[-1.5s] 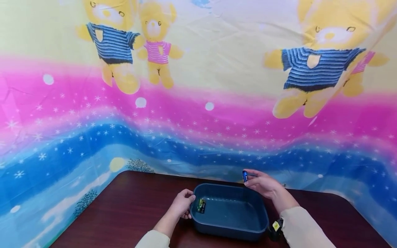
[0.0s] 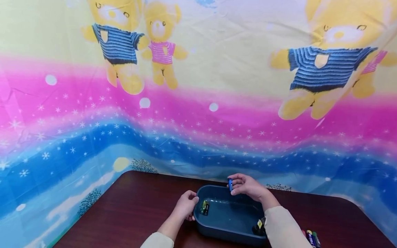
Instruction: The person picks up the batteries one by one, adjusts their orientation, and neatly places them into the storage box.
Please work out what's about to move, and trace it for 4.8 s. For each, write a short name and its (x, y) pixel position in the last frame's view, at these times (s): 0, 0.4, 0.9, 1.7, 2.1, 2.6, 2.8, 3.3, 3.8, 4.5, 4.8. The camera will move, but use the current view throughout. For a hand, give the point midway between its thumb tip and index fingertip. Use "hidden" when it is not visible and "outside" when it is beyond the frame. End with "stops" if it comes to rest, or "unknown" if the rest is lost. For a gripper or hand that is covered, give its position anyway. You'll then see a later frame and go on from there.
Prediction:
blue battery: (230, 185) (225, 190) (220, 201) (215, 204) (212, 206) stops
right hand: (232, 186) (227, 192) (223, 203) (216, 206) (214, 209) (212, 209) (212, 209) (212, 209) (218, 202) (243, 195) (263, 198)

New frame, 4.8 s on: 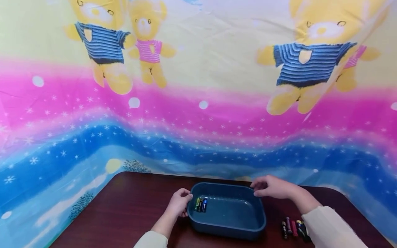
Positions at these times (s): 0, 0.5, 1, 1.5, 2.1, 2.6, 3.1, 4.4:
black and gold battery: (284, 229) (284, 229) (284, 229) (286, 230) (283, 223) (283, 197) (279, 194) (263, 189)
right hand: (254, 192) (268, 203) (283, 222) (287, 232) (284, 224) (284, 199) (280, 196) (264, 190)

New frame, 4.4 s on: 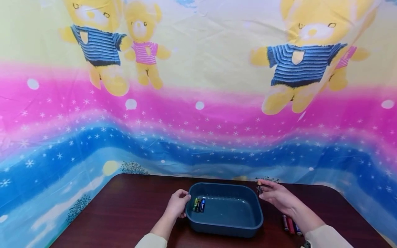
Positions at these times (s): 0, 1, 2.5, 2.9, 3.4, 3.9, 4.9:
black and gold battery: (259, 187) (248, 185) (233, 172) (230, 173) (223, 182) (220, 190) (216, 203)
right hand: (261, 188) (250, 186) (234, 172) (232, 172) (225, 182) (223, 190) (217, 203)

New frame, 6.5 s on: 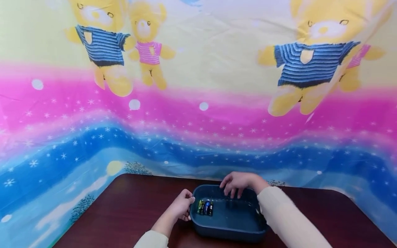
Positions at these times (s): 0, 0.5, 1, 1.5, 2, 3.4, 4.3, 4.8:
slim pinkish-red battery: (292, 228) (292, 228) (292, 228) (292, 228) (293, 229) (288, 211) (283, 197) (280, 190)
right hand: (225, 190) (263, 191) (291, 213) (299, 227) (295, 231) (289, 213) (284, 198) (281, 190)

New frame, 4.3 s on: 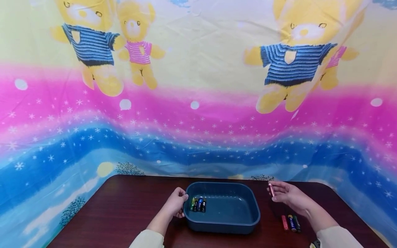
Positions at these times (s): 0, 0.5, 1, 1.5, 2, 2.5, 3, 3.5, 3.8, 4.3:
slim pinkish-red battery: (272, 190) (268, 184) (259, 178) (251, 173) (245, 173) (239, 173) (230, 170) (225, 174) (224, 176) (221, 179)
right hand: (273, 190) (269, 183) (262, 179) (253, 174) (247, 173) (242, 173) (233, 170) (228, 173) (227, 176) (223, 179)

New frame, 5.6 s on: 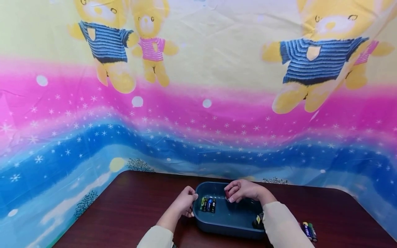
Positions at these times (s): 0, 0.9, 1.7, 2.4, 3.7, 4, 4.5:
slim pinkish-red battery: (227, 194) (226, 199) (222, 204) (220, 205) stops
right hand: (230, 196) (227, 201) (224, 204) (221, 205) (222, 203) (227, 197) (236, 195)

